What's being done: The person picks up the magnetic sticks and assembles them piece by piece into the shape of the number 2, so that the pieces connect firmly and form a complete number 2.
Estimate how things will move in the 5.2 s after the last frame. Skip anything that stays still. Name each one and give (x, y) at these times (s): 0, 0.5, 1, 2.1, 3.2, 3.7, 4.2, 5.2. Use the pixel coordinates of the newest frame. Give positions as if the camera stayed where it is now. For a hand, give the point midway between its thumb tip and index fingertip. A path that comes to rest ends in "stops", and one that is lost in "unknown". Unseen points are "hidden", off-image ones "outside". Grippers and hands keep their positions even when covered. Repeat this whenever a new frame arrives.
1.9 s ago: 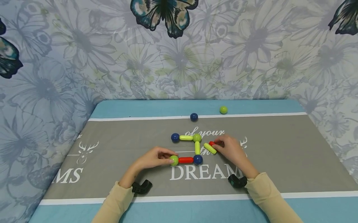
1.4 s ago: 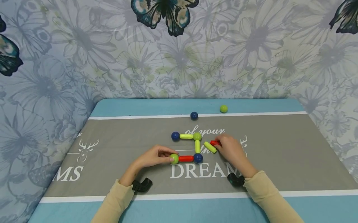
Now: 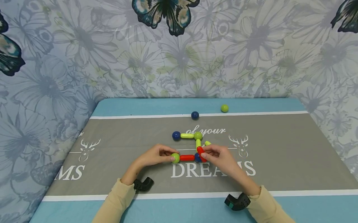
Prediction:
red magnetic stick: (201, 154) (181, 175) (177, 172) (178, 168) (180, 164) stops
blue magnetic ball: (195, 115) (195, 115) (195, 115) (195, 115) (195, 115) (195, 115) (195, 115) (173, 128)
left hand: (172, 156) (172, 156) (172, 155) (173, 154) (179, 113) (193, 114) (193, 115) (170, 128)
right hand: (196, 154) (176, 172) (172, 170) (172, 165) (174, 161) stops

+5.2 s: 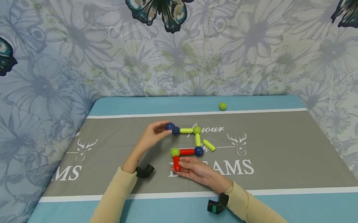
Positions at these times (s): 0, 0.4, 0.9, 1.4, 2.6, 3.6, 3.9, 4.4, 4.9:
blue magnetic ball: (170, 128) (164, 164) (174, 176) (177, 174) stops
yellow-green magnetic stick: (209, 146) (209, 146) (209, 146) (209, 146) (209, 146) (210, 144) (212, 141) (209, 146) (195, 169)
left hand: (167, 127) (160, 162) (171, 175) stops
right hand: (172, 161) (172, 161) (171, 162) (172, 161) (211, 141) (206, 143) (209, 141) (206, 147) (192, 167)

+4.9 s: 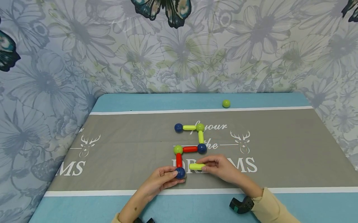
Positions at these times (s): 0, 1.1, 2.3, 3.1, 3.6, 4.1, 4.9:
green magnetic ball: (227, 103) (227, 103) (226, 103) (212, 98) (193, 101) (194, 104) (205, 134)
right hand: (194, 165) (192, 169) (221, 102) (215, 97) (184, 102) (185, 104) (196, 135)

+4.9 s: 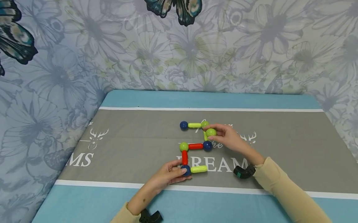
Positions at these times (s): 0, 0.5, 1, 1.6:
green magnetic ball: (211, 133) (216, 159) (213, 168) (212, 172)
right hand: (201, 134) (206, 160) (203, 169) (204, 172)

